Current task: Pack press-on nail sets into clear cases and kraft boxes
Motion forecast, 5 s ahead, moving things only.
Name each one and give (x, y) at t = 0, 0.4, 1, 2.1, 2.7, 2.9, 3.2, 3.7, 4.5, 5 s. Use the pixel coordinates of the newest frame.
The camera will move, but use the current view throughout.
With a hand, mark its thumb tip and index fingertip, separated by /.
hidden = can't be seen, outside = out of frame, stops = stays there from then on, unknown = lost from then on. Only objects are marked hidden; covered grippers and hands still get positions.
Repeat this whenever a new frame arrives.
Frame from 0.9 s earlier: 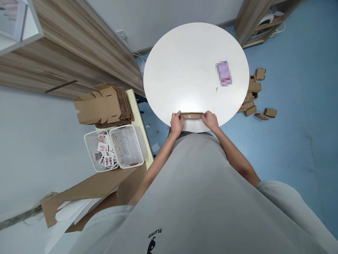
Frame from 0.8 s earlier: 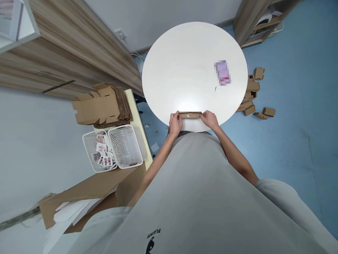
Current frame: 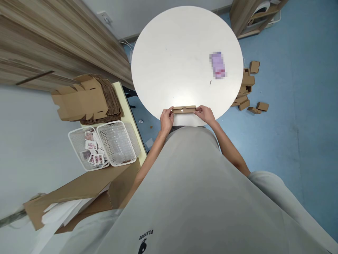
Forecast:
small folded kraft box: (184, 109) (184, 109) (184, 110) (202, 125) (239, 121) (262, 110) (286, 107) (275, 128) stops
left hand: (172, 113)/(174, 106) (173, 111)/(174, 107) (173, 113)/(172, 105) (198, 128)/(190, 122) (230, 126)/(221, 116) (249, 113)/(244, 107) (272, 109)/(272, 103) (277, 108)/(278, 103) (259, 117)/(257, 119) (204, 139)/(204, 141)
right hand: (195, 112)/(195, 112) (196, 109)/(195, 111) (195, 111)/(195, 111) (213, 125)/(210, 125) (252, 123)/(247, 124) (273, 114)/(267, 115) (297, 106)/(290, 112) (292, 108)/(288, 108) (266, 112)/(259, 111) (211, 143)/(206, 137)

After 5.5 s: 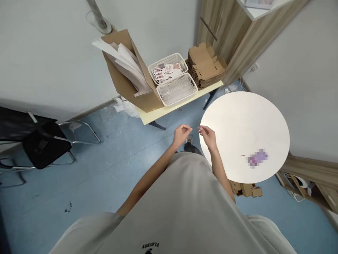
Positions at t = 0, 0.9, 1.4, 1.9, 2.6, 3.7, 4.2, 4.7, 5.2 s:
clear hinged plastic case: hidden hidden hidden (190, 80) (178, 75) (175, 80) (179, 80) (180, 74) (176, 73)
left hand: (192, 129)/(190, 130) (182, 100)/(183, 100) (183, 92)/(184, 91) (182, 90)/(181, 89) (176, 77)/(175, 79) (176, 80)/(180, 82) (174, 78)/(179, 79) (176, 82)/(180, 78) (173, 80)/(176, 72)
right hand: (200, 128)/(198, 127) (192, 93)/(192, 94) unknown

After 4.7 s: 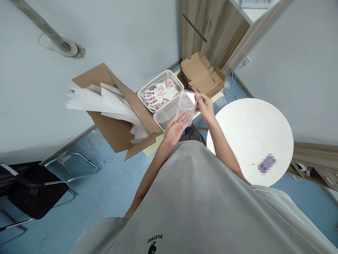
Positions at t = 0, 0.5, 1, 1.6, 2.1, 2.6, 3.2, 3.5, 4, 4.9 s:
clear hinged plastic case: (185, 109) (181, 108) (183, 109) (188, 105) (186, 108) (184, 112) (187, 108) (189, 109) (198, 111) (221, 137)
left hand: (184, 121)/(186, 112) (180, 119)/(179, 106) (188, 118)/(184, 106) (182, 112)/(182, 108) (184, 113)/(180, 103) (190, 117)/(181, 101) (183, 112)/(176, 102) (181, 108)/(181, 105) (194, 112)/(192, 108) (219, 136)/(218, 133)
right hand: (196, 92)/(190, 96) (192, 100)/(191, 96) (180, 106)/(183, 101) (192, 101)/(189, 104) (192, 104)/(193, 99) (184, 109)/(185, 104) (193, 105)/(191, 107) (195, 105)/(192, 108) (202, 111)/(200, 111) (221, 141)/(220, 142)

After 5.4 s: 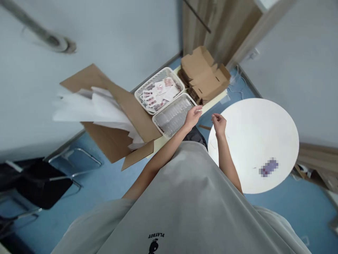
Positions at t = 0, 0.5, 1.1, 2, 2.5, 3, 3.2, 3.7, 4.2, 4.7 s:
press-on nail card: hidden hidden (152, 99) (181, 89) (199, 114) (245, 143) (254, 157) (263, 176) (266, 182) (262, 175)
left hand: (202, 111)/(203, 107) (163, 108)/(159, 105) (157, 110)/(153, 109) (181, 106)/(175, 102) (198, 110)/(198, 113) (246, 138)/(240, 139) (255, 153)/(246, 152) (260, 179)/(251, 171) (259, 181)/(251, 174) (258, 176)/(250, 169)
right hand: (213, 115)/(211, 114) (154, 103)/(154, 97) (150, 103)/(147, 95) (173, 94)/(179, 82) (202, 114)/(202, 116) (251, 148)/(243, 147) (259, 162)/(256, 159) (260, 183)/(258, 174) (275, 188)/(261, 179) (276, 188)/(268, 177)

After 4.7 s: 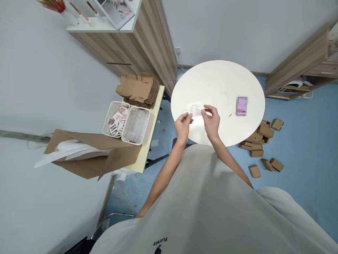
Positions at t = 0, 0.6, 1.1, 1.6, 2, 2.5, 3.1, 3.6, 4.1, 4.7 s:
press-on nail card: (194, 109) (196, 111) (191, 111) (192, 110) (193, 113) (187, 113) (192, 114) (189, 117) stops
left hand: (193, 112)/(190, 114) (194, 115)/(189, 110) (189, 115)/(189, 117) (195, 120)/(193, 116) (190, 117)/(188, 115) (184, 115)/(184, 116) (185, 116)/(182, 111) (185, 118)/(186, 116) (184, 116)/(182, 113) (181, 115)/(182, 118)
right hand: (203, 108)/(202, 106) (200, 108)/(200, 110) (200, 111)/(202, 109) (190, 116)/(194, 111) (197, 112)/(197, 113) (194, 114)/(193, 113) (195, 114)/(195, 114) (194, 117)/(193, 117) (194, 117)/(194, 118) (191, 116)/(192, 119)

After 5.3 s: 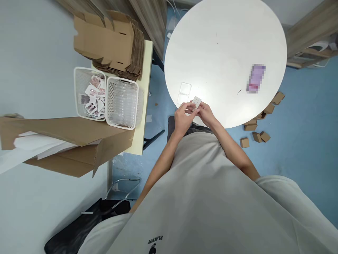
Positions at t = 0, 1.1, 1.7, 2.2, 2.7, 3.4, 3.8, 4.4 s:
clear hinged plastic case: (184, 94) (184, 94) (189, 103) (201, 106) (205, 103) (204, 104) (198, 103) (184, 94)
press-on nail card: (196, 103) (183, 100) (188, 109) (201, 107) (205, 104) (204, 106) (198, 105) (184, 95)
left hand: (200, 108)/(195, 106) (178, 97)/(179, 93) (186, 102)/(185, 99) (194, 99)/(194, 96) (204, 107)/(201, 111) (203, 108)/(200, 114) (196, 107)/(194, 114) (173, 106)/(173, 105)
right hand: (192, 104)/(191, 102) (188, 98)/(189, 98) (192, 103)/(193, 101) (208, 102)/(203, 100) (210, 104)/(214, 89) (208, 114)/(204, 115) (202, 111)/(203, 113) (183, 95)/(188, 101)

